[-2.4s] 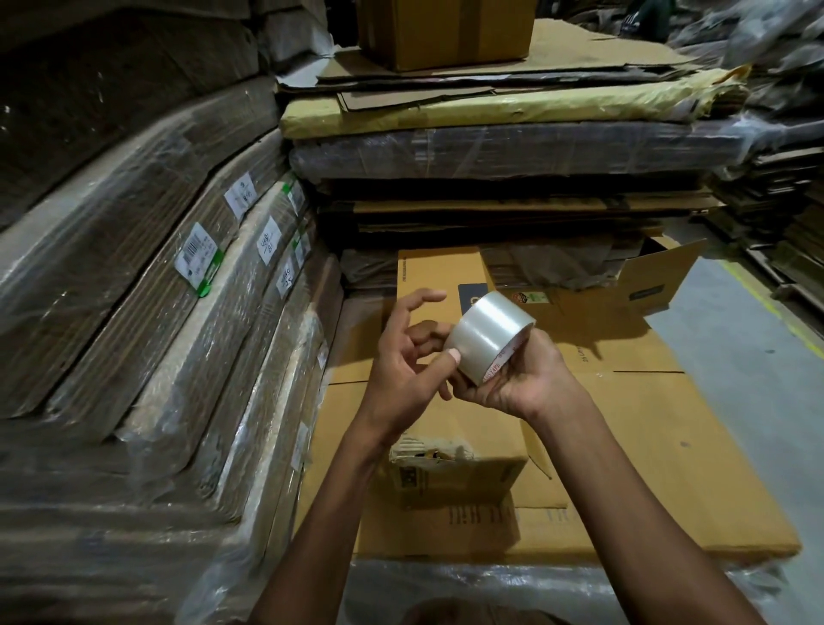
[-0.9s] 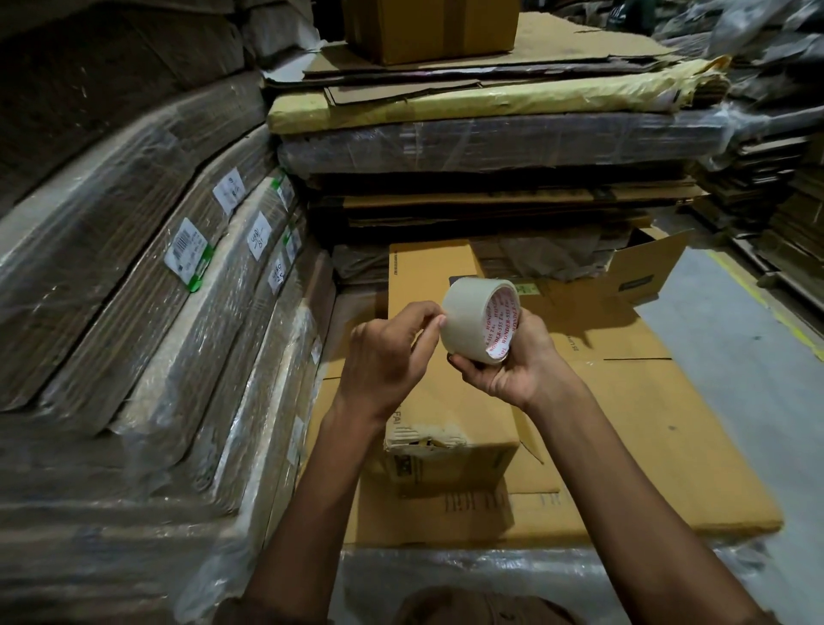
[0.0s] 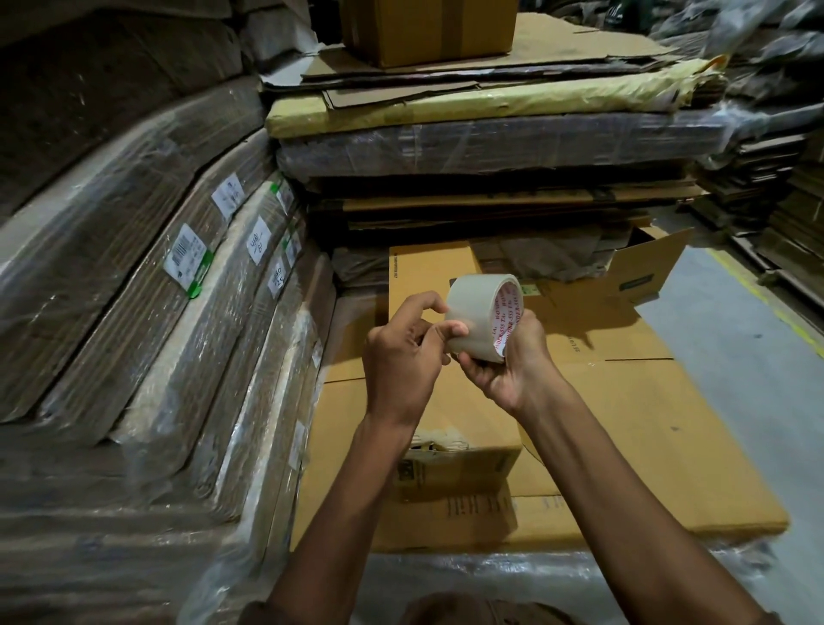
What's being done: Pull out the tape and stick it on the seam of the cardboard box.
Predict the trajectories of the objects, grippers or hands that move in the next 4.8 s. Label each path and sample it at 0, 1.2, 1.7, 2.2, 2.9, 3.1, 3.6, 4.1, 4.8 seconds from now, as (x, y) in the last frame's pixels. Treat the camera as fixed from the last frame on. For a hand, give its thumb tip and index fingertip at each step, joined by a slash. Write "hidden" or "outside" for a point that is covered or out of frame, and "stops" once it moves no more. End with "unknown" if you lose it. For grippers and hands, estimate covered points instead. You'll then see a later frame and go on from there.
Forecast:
roll of clear packing tape: (485, 316) (463, 309) (469, 315) (471, 325) (442, 307) (438, 319) (460, 348) (471, 376) (508, 443)
left hand: (452, 319)/(447, 311) (413, 309)/(412, 309) (431, 316)/(431, 324) (457, 318)/(433, 330) (400, 294)/(402, 292) (398, 295)/(400, 292) (401, 301)/(405, 300) (390, 320)/(392, 317) (386, 428)/(387, 431)
right hand: (501, 314)/(459, 319) (507, 276)/(491, 259) (516, 289)/(481, 286) (513, 304)/(484, 305) (443, 332)/(444, 311) (437, 344)/(446, 333) (440, 334)/(470, 351) (463, 364)/(484, 372) (465, 424)/(496, 429)

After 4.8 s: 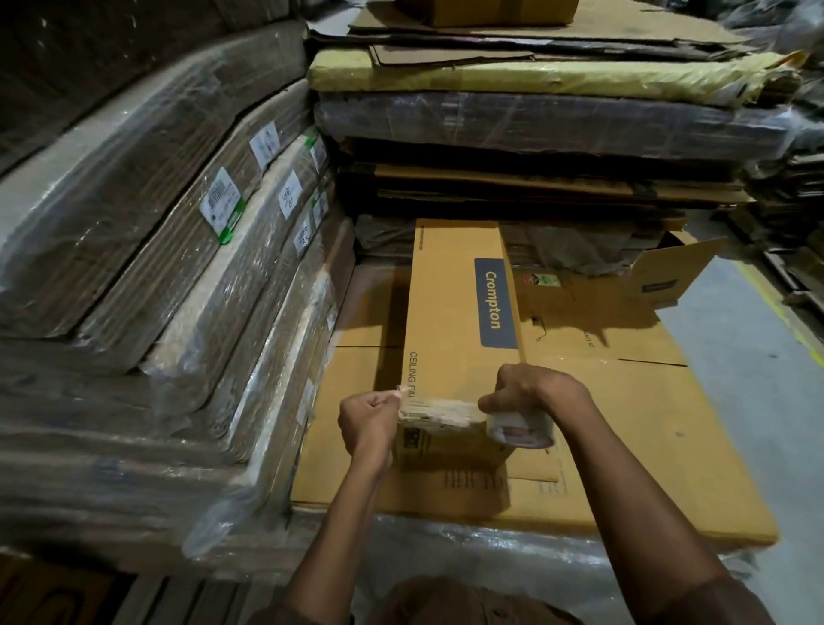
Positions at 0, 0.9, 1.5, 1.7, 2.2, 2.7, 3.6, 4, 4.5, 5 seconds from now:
roll of clear packing tape: (519, 424) (518, 427) (574, 477) (598, 533) (618, 584) (598, 589) (600, 595) (595, 594) (591, 593) (598, 593)
small metal cutter knife: hidden hidden hidden (607, 473) (607, 473) (607, 473) (607, 473) (607, 473) (598, 468) (615, 567)
left hand: (399, 395)/(401, 398) (396, 411)/(396, 407) (523, 357)/(517, 355) (584, 409)/(582, 406) (595, 482)/(594, 479) (587, 493)/(579, 466) (604, 570)/(587, 561) (599, 576)/(583, 561) (583, 561)/(583, 557) (583, 563)/(586, 556)
right hand: (478, 401)/(508, 409) (476, 415)/(502, 408) (567, 462)/(563, 479) (601, 518)/(604, 536) (623, 568)/(617, 577) (598, 565)/(590, 577) (640, 562)/(609, 576) (624, 506)/(631, 508) (604, 484)/(610, 484) (642, 609)/(614, 561)

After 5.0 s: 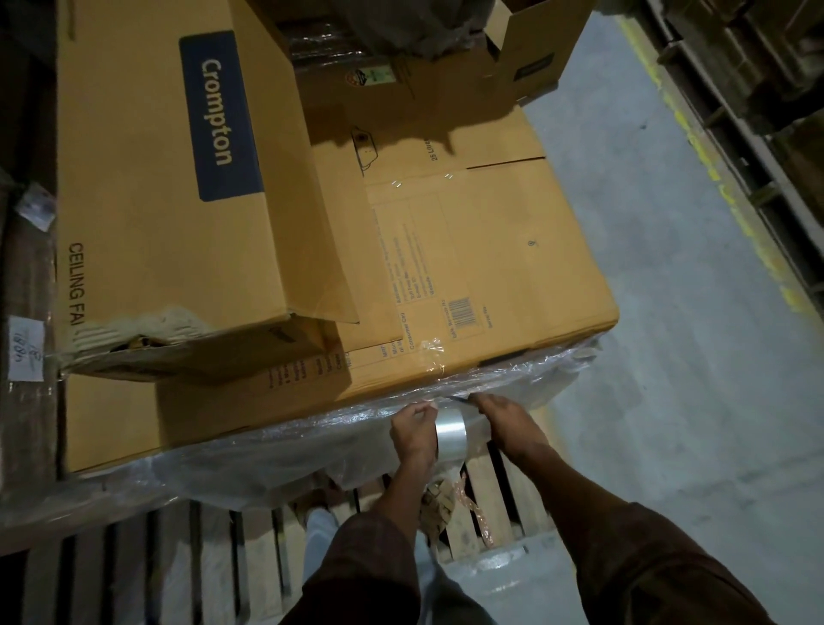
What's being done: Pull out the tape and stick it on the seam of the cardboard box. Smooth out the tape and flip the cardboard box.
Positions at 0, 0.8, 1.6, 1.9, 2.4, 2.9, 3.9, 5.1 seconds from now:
roll of clear packing tape: (449, 434) (446, 436) (447, 436) (447, 437) (447, 438) (435, 425) (429, 277) hidden
small metal cutter knife: (469, 401) (460, 408) (491, 370) (482, 320) (475, 319) stops
left hand: (436, 410)/(435, 405) (429, 407)/(431, 404) (431, 409)/(432, 407) (430, 409)/(432, 407) (432, 406)/(434, 408) (435, 414)/(412, 370) (438, 312)/(446, 294) (294, 418)/(299, 361)
right hand: (494, 430)/(467, 396) (483, 423)/(463, 396) (508, 403)/(504, 385) (499, 329)/(520, 332) (431, 402)/(438, 401) (423, 387)/(427, 391) (448, 398)/(459, 388) unknown

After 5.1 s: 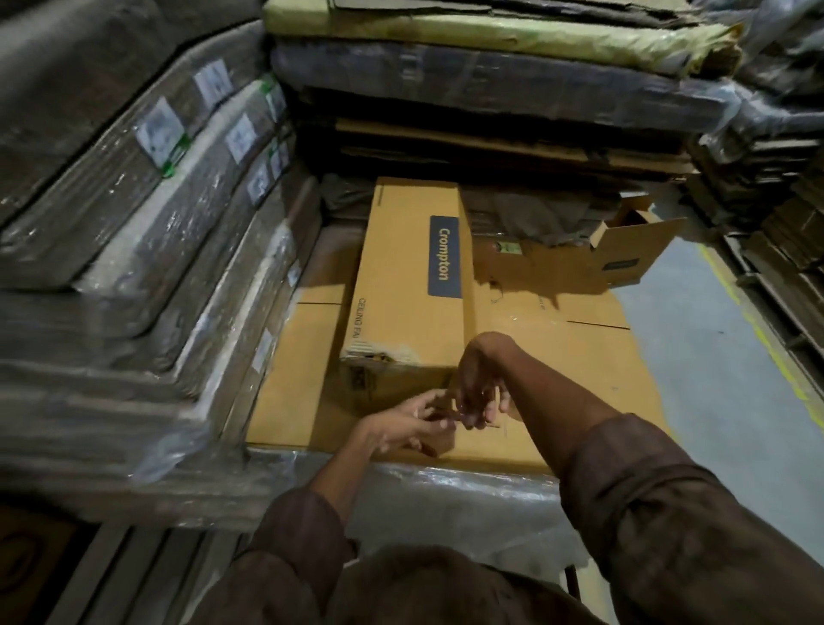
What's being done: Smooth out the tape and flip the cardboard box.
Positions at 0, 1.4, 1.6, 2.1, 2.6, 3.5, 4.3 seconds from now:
left hand: (453, 431)/(456, 400) (346, 363)/(352, 348) (343, 364)/(349, 344) (353, 358)/(351, 342) (370, 368)/(359, 338) (369, 357)/(363, 321) (384, 360)/(366, 321)

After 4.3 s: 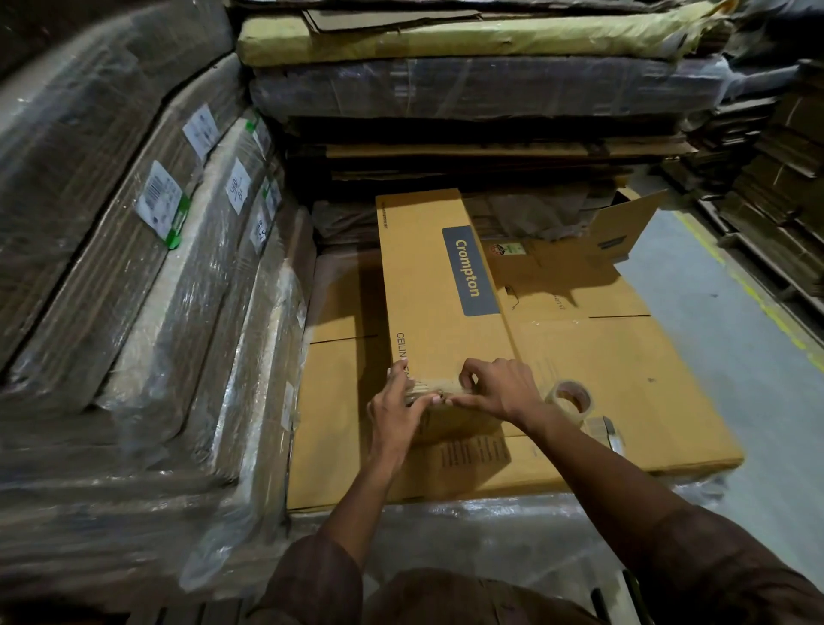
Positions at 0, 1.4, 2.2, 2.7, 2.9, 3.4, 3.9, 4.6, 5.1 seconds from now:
left hand: (437, 404)/(408, 364) (423, 388)/(387, 362) (396, 377)/(390, 354) (424, 370)/(408, 376) (407, 365)/(400, 381) (421, 399)/(396, 368) (420, 397)/(393, 363) (419, 399)/(398, 370) (432, 387)/(405, 374)
right hand: (446, 397)/(471, 383) (456, 387)/(480, 386) (456, 369)/(473, 364) (451, 370)/(471, 366) (446, 378)/(472, 365) (456, 401)/(467, 364) (453, 399)/(463, 368) (459, 402)/(460, 370) (451, 385)/(468, 366)

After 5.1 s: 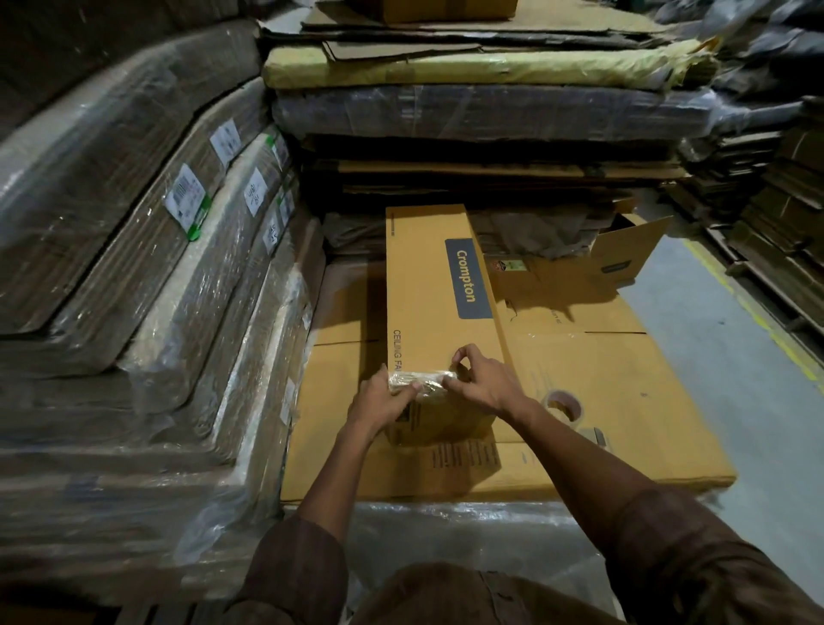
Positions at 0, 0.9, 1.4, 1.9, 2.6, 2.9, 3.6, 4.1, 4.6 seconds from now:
Crompton ceiling fan cardboard box: (440, 318) (435, 316) (438, 312) (434, 268) (444, 252) (434, 251) (435, 246) stops
left hand: (421, 379)/(398, 369) (387, 352)/(386, 369) (384, 337)/(392, 363) (367, 246)/(371, 279) (401, 173)/(380, 147) (460, 172)/(446, 155) (450, 192)/(459, 159) (448, 182)/(455, 164) (450, 212)/(461, 171)
right hand: (439, 377)/(457, 362) (473, 335)/(490, 329) (506, 353)/(495, 362) (519, 234)/(479, 263) (482, 152)/(514, 134) (476, 170)/(539, 134) (499, 173)/(495, 176) (501, 178)/(488, 179) (491, 196)/(504, 177)

